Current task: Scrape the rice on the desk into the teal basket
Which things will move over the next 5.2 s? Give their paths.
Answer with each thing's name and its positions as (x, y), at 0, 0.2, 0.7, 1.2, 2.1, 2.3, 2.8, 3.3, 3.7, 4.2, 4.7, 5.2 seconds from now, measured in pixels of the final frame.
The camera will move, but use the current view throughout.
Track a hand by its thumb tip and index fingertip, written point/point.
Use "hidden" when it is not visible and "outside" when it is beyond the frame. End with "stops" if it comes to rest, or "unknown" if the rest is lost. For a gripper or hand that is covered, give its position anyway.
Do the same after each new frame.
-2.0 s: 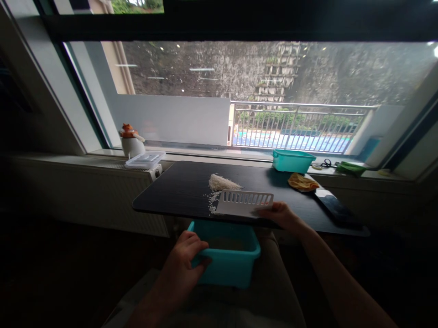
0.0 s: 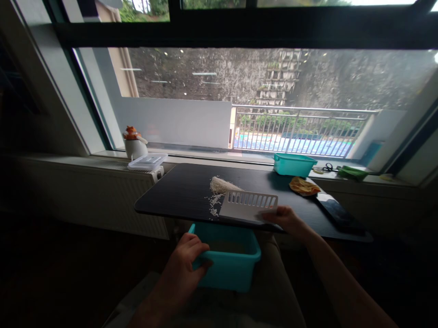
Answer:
white slotted plastic scraper: (248, 206) (245, 208) (237, 202) (235, 201) (232, 203) (232, 211) (262, 185) (244, 185) (228, 186) (225, 191) (233, 200) (228, 198)
pile of white rice: (221, 186) (221, 186) (221, 186) (221, 186) (221, 186) (221, 186) (221, 186) (221, 186) (219, 190) (215, 195) (217, 197) (212, 203)
right hand: (263, 217)/(259, 214) (261, 218)/(256, 215) (251, 212)/(247, 208) (248, 210)/(245, 207) (246, 213)/(242, 210) (247, 217)/(243, 214) (267, 195)/(268, 194) (252, 193)/(251, 194) (238, 195)/(235, 195) (239, 199)/(235, 200) (245, 206)/(239, 203) (240, 205)/(236, 204)

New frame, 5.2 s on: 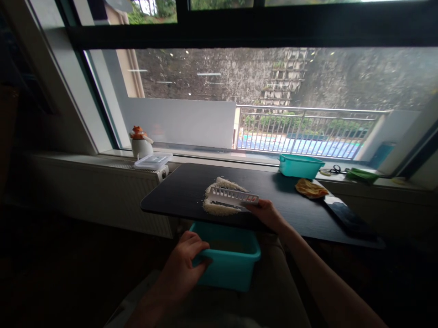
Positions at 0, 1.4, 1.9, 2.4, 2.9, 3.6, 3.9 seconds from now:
white slotted plastic scraper: (233, 199) (266, 216) (255, 214) (256, 214) (245, 210) (243, 210) (240, 214)
teal plastic basket: (224, 255) (235, 260) (232, 259) (228, 258) (227, 258) (224, 256) (221, 255)
left hand: (208, 257)/(213, 253) (217, 262)/(221, 260) (215, 261)/(219, 258) (212, 260)/(215, 257) (210, 261)/(214, 256) (208, 259)/(211, 255) (206, 258)/(208, 253)
right hand: (245, 206)/(241, 204) (282, 226)/(275, 221) (270, 223)/(263, 219) (271, 224)/(264, 220) (262, 220)/(256, 215) (259, 221)/(253, 217) (255, 222)/(249, 218)

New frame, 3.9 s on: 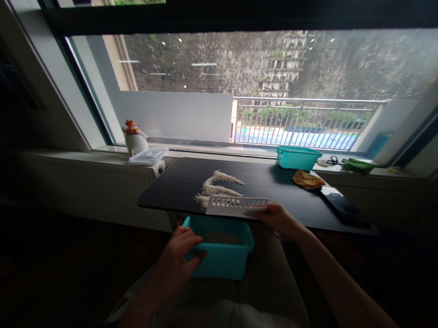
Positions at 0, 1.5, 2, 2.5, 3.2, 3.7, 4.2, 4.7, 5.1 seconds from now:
white slotted plastic scraper: (236, 207) (224, 170) (229, 179) (243, 186) (264, 206) (257, 202) (254, 204) (248, 203) (251, 197)
teal plastic basket: (218, 247) (221, 236) (219, 240) (230, 247) (232, 253) (232, 253) (229, 252) (227, 252) (224, 251)
pile of white rice: (216, 189) (214, 182) (215, 179) (213, 194) stops
left hand: (203, 250)/(205, 246) (200, 245)/(205, 244) (200, 243)/(205, 243) (212, 249)/(217, 246) (215, 254)/(218, 252) (214, 255)/(217, 253) (211, 254)/(214, 252) (209, 254)/(211, 252) (207, 253)/(208, 250)
right hand: (252, 214)/(245, 211) (231, 173)/(229, 174) (240, 181)/(236, 180) (255, 193)/(251, 194) (280, 216)/(275, 210) (273, 213)/(268, 208) (272, 214)/(267, 208) (266, 213)/(260, 207) (265, 208)/(261, 203)

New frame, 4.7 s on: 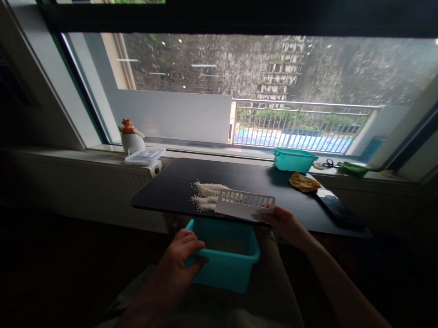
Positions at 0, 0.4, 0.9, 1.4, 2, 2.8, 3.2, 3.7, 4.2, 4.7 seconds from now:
white slotted plastic scraper: (245, 205) (248, 199) (238, 202) (243, 203) (233, 200) (224, 201) (238, 208) (259, 204) stops
teal plastic basket: (222, 254) (219, 253) (216, 252) (214, 252) (212, 250) (203, 250) (214, 254) (225, 257) (222, 257) (221, 256)
left hand: (204, 256)/(207, 254) (202, 255)/(204, 252) (199, 255)/(201, 252) (197, 254)/(200, 252) (195, 254)/(197, 250) (186, 253)/(190, 249) (195, 257)/(199, 255) (205, 261)/(208, 259) (204, 259)/(206, 257) (203, 259)/(205, 257)
right hand: (262, 216)/(256, 209) (262, 210)/(258, 205) (255, 211)/(250, 206) (258, 214)/(253, 207) (248, 210)/(244, 205) (241, 211)/(236, 206) (255, 216)/(249, 210) (273, 214)/(268, 209) stops

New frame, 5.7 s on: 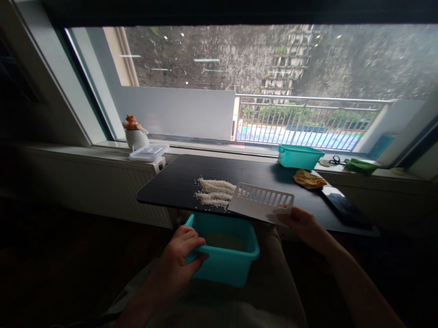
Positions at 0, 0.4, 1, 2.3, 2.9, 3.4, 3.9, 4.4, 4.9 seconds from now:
white slotted plastic scraper: (261, 202) (257, 202) (256, 201) (239, 199) (231, 201) (246, 195) (245, 198) (249, 201) (249, 201)
teal plastic basket: (222, 250) (222, 249) (219, 248) (212, 245) (208, 243) (213, 245) (225, 251) (223, 250) (221, 249)
left hand: (205, 252)/(207, 251) (203, 252)/(206, 251) (203, 252)/(206, 250) (196, 249)/(198, 246) (193, 248)/(194, 244) (197, 249)/(200, 246) (206, 254)/(210, 251) (205, 253)/(208, 250) (203, 252)/(207, 250)
right hand: (278, 215)/(272, 211) (273, 212)/(267, 207) (273, 213)/(267, 208) (256, 210)/(251, 205) (249, 208)/(243, 203) (262, 207)/(257, 202) (260, 208)/(255, 203) (265, 211)/(259, 206) (264, 210)/(258, 205)

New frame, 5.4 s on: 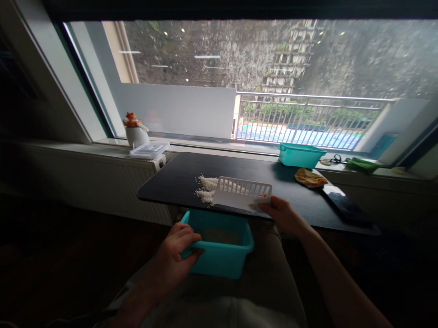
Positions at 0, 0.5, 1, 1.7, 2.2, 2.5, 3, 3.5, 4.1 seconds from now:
white slotted plastic scraper: (242, 194) (258, 193) (259, 196) (262, 199) (260, 201) (263, 200) (260, 199) (257, 203) (256, 198)
teal plastic basket: (217, 244) (222, 248) (224, 249) (225, 248) (225, 249) (226, 248) (225, 248) stops
right hand: (259, 206)/(254, 201) (272, 204)/(267, 200) (275, 207)/(270, 202) (279, 211)/(272, 206) (276, 213)/(270, 207) (279, 212)/(273, 207) (277, 210)/(271, 206) (275, 212)/(268, 206) (273, 210)/(267, 205)

